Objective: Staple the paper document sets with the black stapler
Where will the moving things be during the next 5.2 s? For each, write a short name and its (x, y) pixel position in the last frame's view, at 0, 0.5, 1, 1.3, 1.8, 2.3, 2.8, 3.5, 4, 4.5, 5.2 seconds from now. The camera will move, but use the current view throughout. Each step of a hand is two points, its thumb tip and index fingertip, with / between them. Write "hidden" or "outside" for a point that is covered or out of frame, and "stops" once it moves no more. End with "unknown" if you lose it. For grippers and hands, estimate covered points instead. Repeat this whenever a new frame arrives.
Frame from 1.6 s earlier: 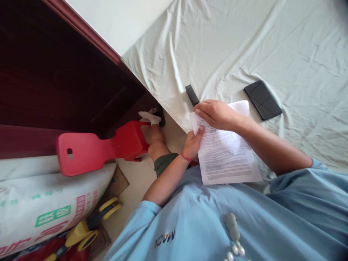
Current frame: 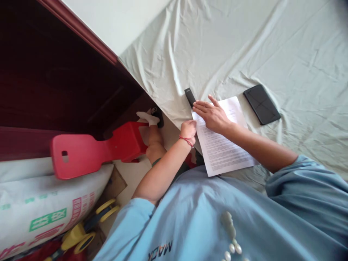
stack of printed paper documents: (223, 137) (222, 146) (225, 132) (220, 130) (220, 132) (221, 136) (221, 129) (219, 128) (219, 129) (220, 125) (216, 132)
left hand: (198, 122)/(196, 124) (197, 128)/(198, 131) (204, 126)/(204, 126) (207, 133)/(206, 132) (197, 129)/(199, 131) (202, 133)/(197, 132) (196, 130)/(193, 128) (187, 130)/(184, 126) (192, 133)/(185, 126) (185, 131)/(175, 126) (189, 132)/(180, 124)
right hand: (204, 114)/(190, 110) (233, 118)/(240, 102) (243, 126)/(244, 128) (243, 127)/(245, 130) (241, 128)/(242, 133) (238, 129)/(247, 136) (245, 126)/(248, 134) (243, 128)/(245, 124) (243, 129)/(244, 126) (250, 127)/(256, 121) (241, 128)/(242, 125)

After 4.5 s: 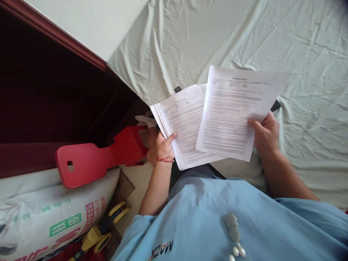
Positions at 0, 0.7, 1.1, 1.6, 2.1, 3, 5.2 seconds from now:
stack of printed paper documents: (215, 122) (212, 130) (213, 133) (219, 124) (211, 130) (217, 135) (209, 139)
left hand: (179, 132)/(169, 127) (183, 132)/(175, 124) (186, 131)/(183, 127) (178, 129)/(180, 127) (181, 130)/(179, 131) (179, 129)/(180, 136) (187, 125)/(190, 129)
right hand: (248, 121)/(253, 113) (238, 123)/(239, 119) (233, 127)/(235, 124) (252, 118)/(260, 111) (253, 119)/(257, 118) unknown

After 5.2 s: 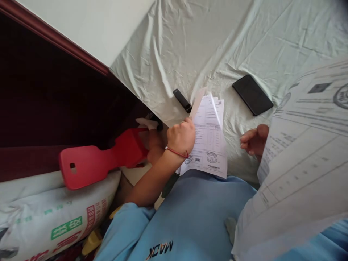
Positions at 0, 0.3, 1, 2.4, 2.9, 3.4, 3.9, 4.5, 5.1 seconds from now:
stack of printed paper documents: (207, 138) (223, 139) (209, 135) (205, 121) (203, 109) (207, 113) (207, 133) (214, 145) (215, 145)
left hand: (185, 125)/(188, 129) (193, 124)/(192, 130) (190, 130)/(194, 129) (190, 137)/(184, 126) (194, 137)/(191, 122) (182, 123)/(186, 119) (187, 122)/(192, 121) (195, 128)/(202, 132) (193, 126)/(203, 132)

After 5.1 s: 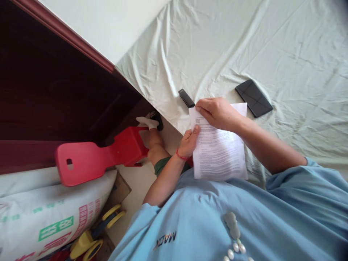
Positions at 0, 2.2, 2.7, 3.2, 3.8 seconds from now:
stack of printed paper documents: (219, 143) (219, 134) (217, 140) (217, 140) (210, 139)
black smartphone: (254, 99) (254, 99) (253, 99) (251, 102) (249, 105)
left hand: (199, 124)/(207, 130) (194, 122)/(195, 123) (193, 122)/(192, 129) (193, 122)/(192, 128) (184, 123)/(185, 129)
right hand: (197, 108)/(198, 115) (204, 104)/(194, 96) (246, 111)/(262, 100) (243, 107)/(263, 99) (248, 109)/(256, 99)

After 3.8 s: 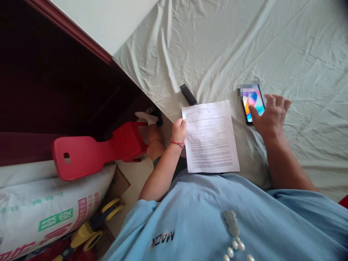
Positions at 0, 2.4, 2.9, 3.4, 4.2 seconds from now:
right hand: (252, 108)/(261, 98) (249, 111)/(248, 111) (253, 109)/(250, 108) (259, 114)/(253, 111) (218, 121)/(214, 118)

